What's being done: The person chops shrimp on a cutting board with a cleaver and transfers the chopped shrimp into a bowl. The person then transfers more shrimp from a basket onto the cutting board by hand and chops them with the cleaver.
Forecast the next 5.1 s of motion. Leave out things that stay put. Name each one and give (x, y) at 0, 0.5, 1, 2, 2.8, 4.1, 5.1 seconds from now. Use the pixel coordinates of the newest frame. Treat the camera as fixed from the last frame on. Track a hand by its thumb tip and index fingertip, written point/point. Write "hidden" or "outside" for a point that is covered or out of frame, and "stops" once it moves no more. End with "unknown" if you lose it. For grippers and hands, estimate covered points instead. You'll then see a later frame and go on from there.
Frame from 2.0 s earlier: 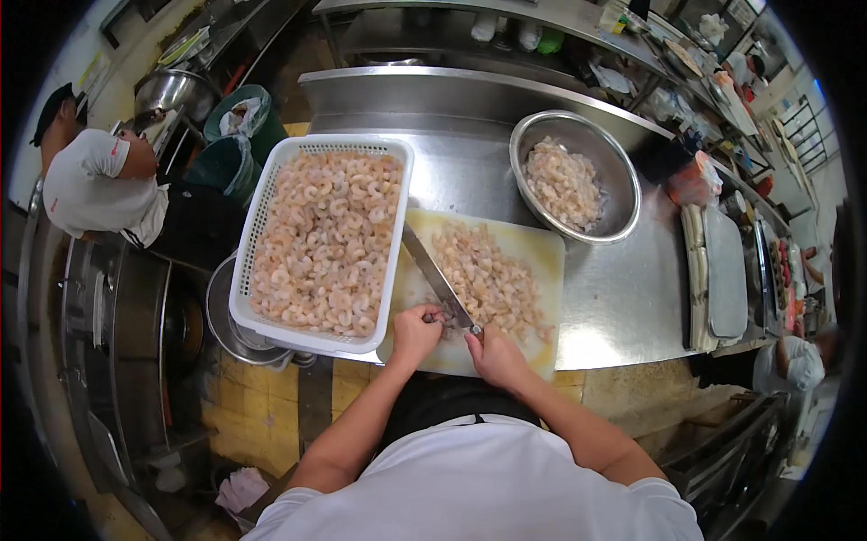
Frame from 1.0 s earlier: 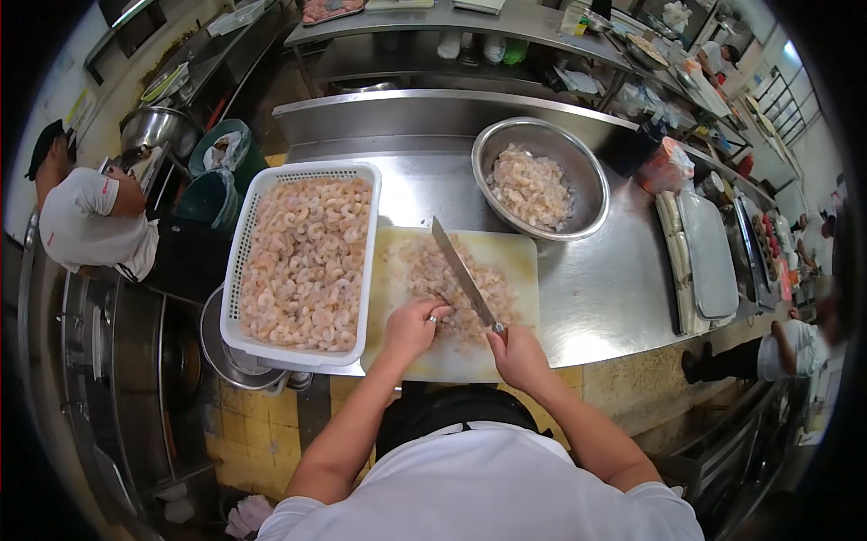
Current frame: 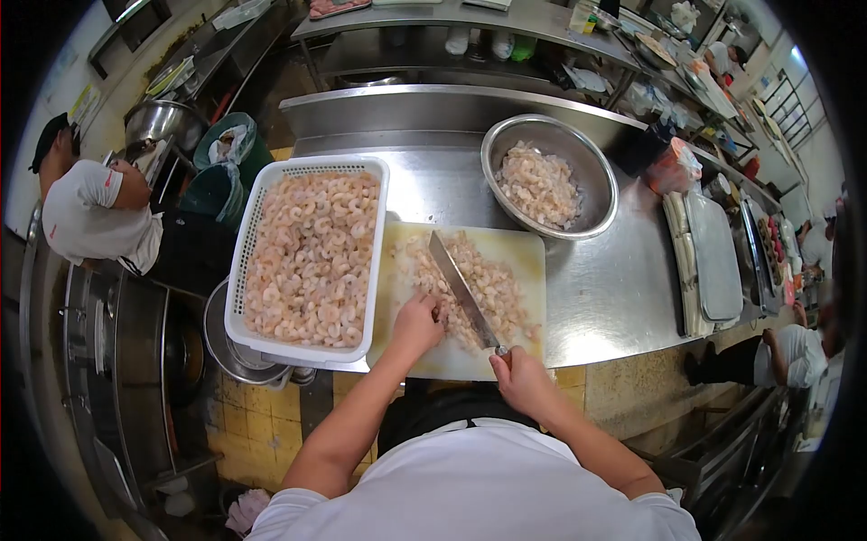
steel cleaver: (465, 293) (478, 291) (536, 308) (487, 297) (457, 294) (487, 300) (529, 328)
large pile of chopped shrimp: (463, 288) (463, 288) (463, 288) (456, 290) (452, 292) (449, 306) (452, 306)
left hand: (441, 313)/(438, 309) (437, 320)/(439, 315) (413, 352)/(399, 336) (415, 240)/(407, 226) (457, 355)/(452, 345) (407, 274)/(399, 256) (438, 294)/(416, 265)
right hand: (493, 358)/(506, 365) (499, 358)/(511, 363) (536, 363)/(546, 368) (512, 356)/(523, 362) (487, 360)/(498, 366) (530, 354)/(542, 349) (542, 378)/(542, 392)

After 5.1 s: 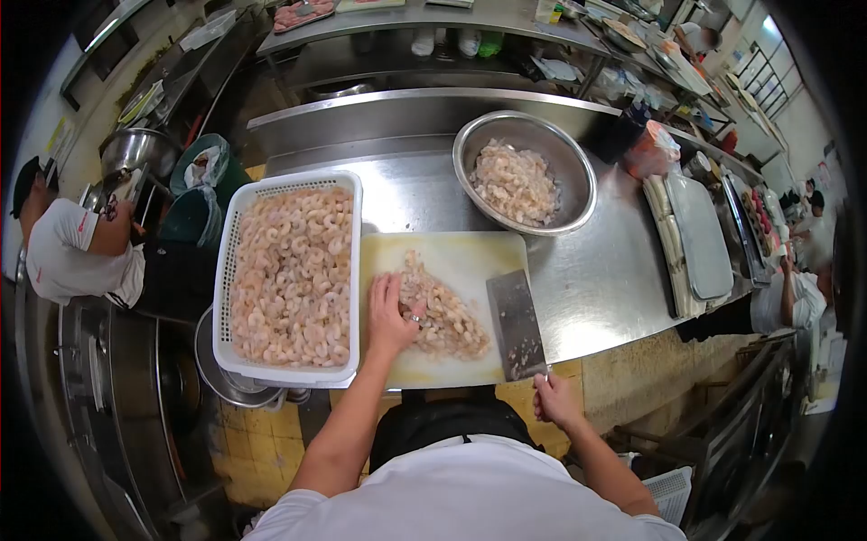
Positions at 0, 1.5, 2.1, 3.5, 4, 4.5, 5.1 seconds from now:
steel cleaver: (518, 329) (570, 194) (562, 163) (461, 292) (512, 325) (454, 334) (588, 184)
large pile of chopped shrimp: (436, 314) (553, 141) (531, 174) hidden hidden hidden hidden
small clump of chopped shrimp: hidden hidden (417, 347) (441, 323) (441, 325) (444, 312) (540, 142)
left hand: (421, 303)/(397, 276) (560, 160)/(531, 119) (425, 212)/(419, 208) (443, 319)/(410, 284) (436, 337)/(406, 303) (460, 321)/(430, 289) (547, 148)/(528, 127)
right hand: (535, 377)/(536, 391) (574, 238)/(579, 248) (581, 220)/(590, 221) (502, 337)/(510, 335) (526, 373)/(528, 384) (464, 389)/(469, 391) (592, 256)/(598, 268)

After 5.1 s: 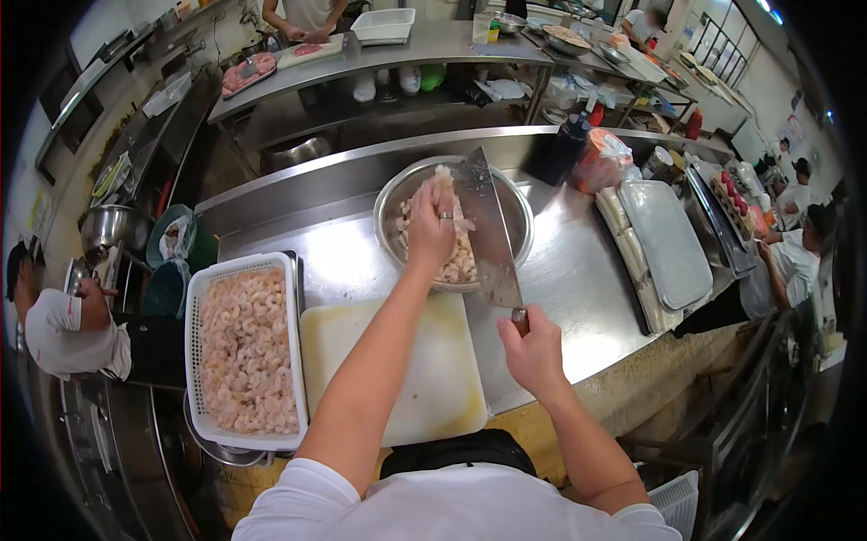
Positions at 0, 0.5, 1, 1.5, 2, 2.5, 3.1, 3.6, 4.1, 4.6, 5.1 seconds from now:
steel cleaver: (493, 241) (523, 228) (501, 234) (392, 362) (404, 373) (427, 369) (395, 370) (408, 364) (409, 365) (393, 370) (401, 363)
small clump of chopped shrimp: (447, 197) (462, 233) hidden hidden hidden hidden hidden hidden hidden hidden hidden
handful of peeled shrimp: hidden hidden hidden hidden hidden (285, 395) (277, 390) (389, 366) (390, 374) stops
handful of peeled shrimp: hidden hidden hidden hidden hidden hidden hidden hidden hidden (279, 379) (308, 360)
left hand: (454, 202)/(434, 182) (470, 236)/(465, 233) (416, 305)/(412, 298) (270, 367)/(254, 357) (288, 389)/(268, 365) (290, 404)/(275, 369) (270, 381)/(271, 373) (369, 365)/(362, 348) (265, 398)/(238, 374) (287, 378)/(274, 360) (302, 351)/(309, 345)
right hand: (504, 319)/(515, 329) (538, 296)/(548, 308) (521, 315)/(527, 316) (429, 412)/(441, 407) (425, 430)/(441, 428) (440, 429)/(453, 426) (431, 418)/(444, 412) (439, 413)/(451, 411) (437, 417)/(449, 415) (423, 421)/(435, 418) (430, 415)/(441, 412)

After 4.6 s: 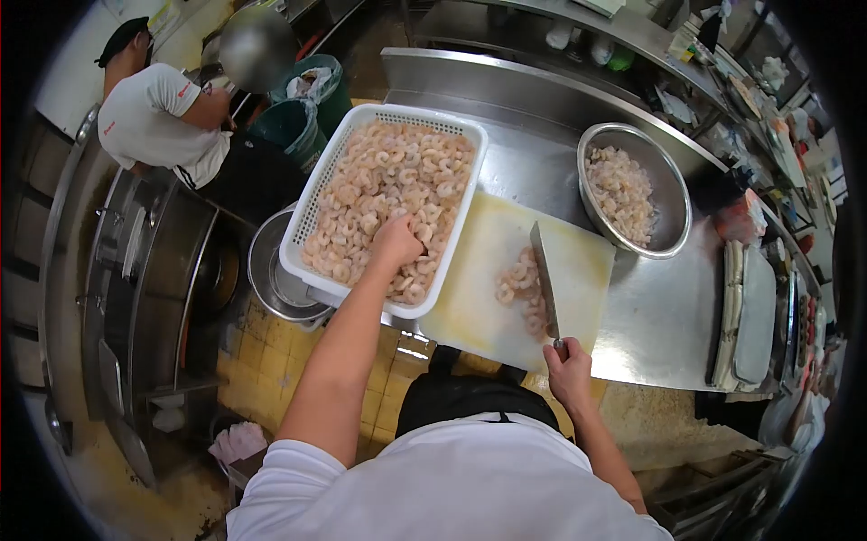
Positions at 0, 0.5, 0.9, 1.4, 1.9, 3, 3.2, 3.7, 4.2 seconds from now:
steel cleaver: (546, 285) (555, 283) (571, 287) (569, 286) (571, 281) (602, 286) (600, 290) (591, 295) (596, 303)
handful of peeled shrimp: (410, 243) (491, 233) (519, 268) (519, 268) (519, 268) hidden hidden hidden hidden
handful of peeled shrimp: hidden hidden hidden (408, 235) (436, 211) (523, 262) stops
left hand: (424, 245)/(414, 222) (492, 220)/(503, 218) (450, 200)/(446, 176) (422, 227)/(415, 214) (444, 197)/(447, 191) (554, 319)/(556, 277) (556, 278)/(547, 236) (562, 294)/(564, 287) (567, 298)/(567, 291)
right hand: (549, 347)/(557, 351) (557, 345)/(562, 348) (571, 347)/(576, 352) (568, 347)/(575, 351) (569, 341)/(576, 345) (602, 347)/(606, 347) (600, 354)/(607, 353) (591, 359)/(599, 357) (599, 363)/(604, 359)

